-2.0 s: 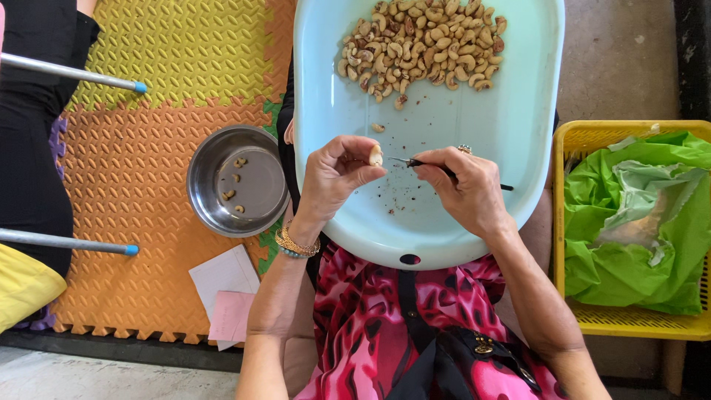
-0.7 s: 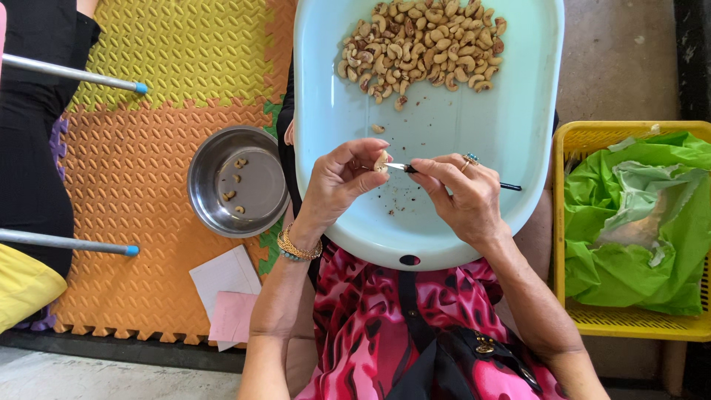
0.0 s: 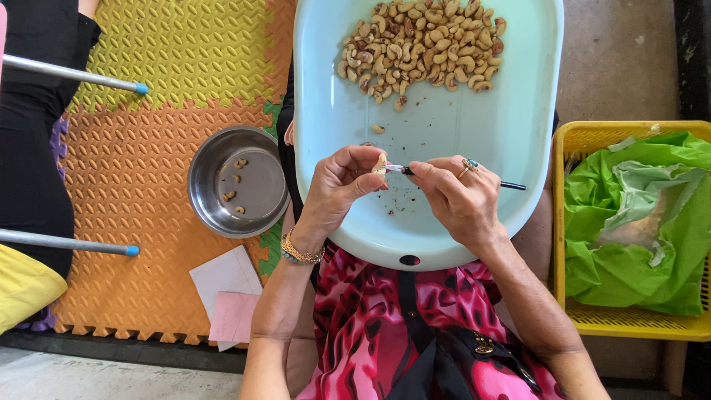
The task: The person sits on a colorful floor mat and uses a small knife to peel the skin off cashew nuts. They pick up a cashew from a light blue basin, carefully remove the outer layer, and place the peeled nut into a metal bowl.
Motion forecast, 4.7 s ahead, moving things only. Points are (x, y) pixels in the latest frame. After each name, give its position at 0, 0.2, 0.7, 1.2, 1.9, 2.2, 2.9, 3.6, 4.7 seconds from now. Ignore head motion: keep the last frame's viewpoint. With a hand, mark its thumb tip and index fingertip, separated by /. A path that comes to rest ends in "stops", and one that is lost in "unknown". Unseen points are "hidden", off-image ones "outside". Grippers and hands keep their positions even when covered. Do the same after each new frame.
curved cashew nut: (380, 164) (380, 166) (384, 170) (384, 163) (252, 149) (246, 173) hidden hidden hidden
curved cashew nut: hidden hidden hidden hidden hidden hidden hidden (363, 77) (394, 142)
left hand: (385, 179)/(382, 153) (384, 181)/(382, 155) (382, 180)/(388, 159) (382, 173)/(388, 153) (252, 160)/(247, 142) (257, 176)/(232, 164) (347, 62)/(344, 74) (367, 87)/(372, 69) (396, 160)/(399, 128)
right hand: (417, 170)/(414, 166) (419, 169)/(413, 166) (427, 163)/(419, 164) (419, 168)/(413, 162) (431, 163)/(429, 157) (430, 164)/(429, 156) (429, 162)/(433, 158) (426, 162)/(431, 155) (424, 160)/(422, 152)

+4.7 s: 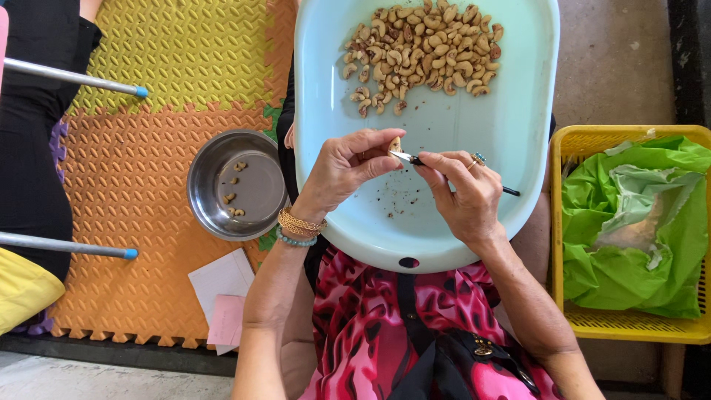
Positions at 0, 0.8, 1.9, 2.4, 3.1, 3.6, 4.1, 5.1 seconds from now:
small black-handled knife: (451, 172) (453, 174) (433, 166) (429, 151) (433, 150) (436, 177) stops
curved cashew nut: (394, 146) (387, 155) (342, 151) (338, 152) (356, 153) (374, 159) stops
left hand: (396, 163)/(399, 132) (389, 168)/(392, 143) (348, 165)/(343, 137) (343, 166)/(339, 139) (362, 167)/(356, 140) (380, 174)/(374, 148) (382, 172)/(375, 147) (374, 170)/(376, 152)
right hand: (424, 163)/(422, 156) (421, 163)/(418, 160) (383, 176)/(385, 180) (378, 154)/(372, 154) (407, 144)/(397, 131) (408, 171)/(399, 162) stops

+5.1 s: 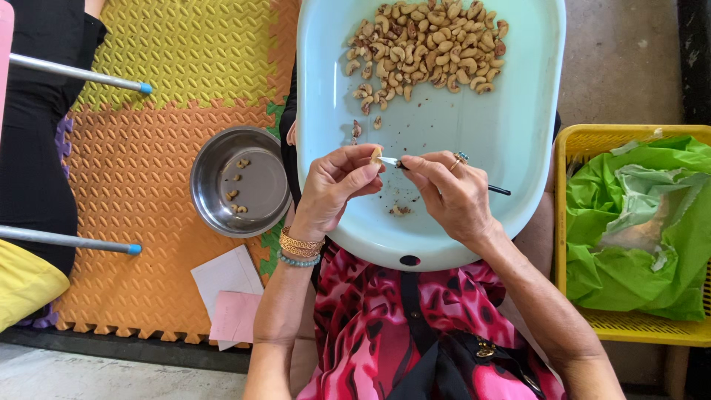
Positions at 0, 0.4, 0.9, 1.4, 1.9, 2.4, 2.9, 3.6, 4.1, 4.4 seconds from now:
small black-handled knife: (442, 174) (441, 174) (455, 166) (431, 172) (439, 177) (434, 177) (428, 181) (435, 181) (440, 179) (442, 181)
curved cashew nut: (375, 158) (375, 157) (380, 170) (390, 170) (387, 161) (391, 166) (393, 167) (379, 154) stops
left hand: (376, 167)/(377, 149) (374, 168)/(376, 152) (382, 179)/(383, 164) (396, 184)/(392, 163) (388, 175)/(388, 157) (388, 174)/(390, 159) (386, 164)/(386, 154) (385, 167)/(379, 140) stops
right hand: (413, 168)/(405, 159) (414, 168)/(404, 161) (430, 156)/(416, 151) (400, 166)/(399, 159) (412, 171)/(405, 162) (408, 168)/(407, 162) (405, 171)/(404, 166) (410, 171)/(406, 161) stops

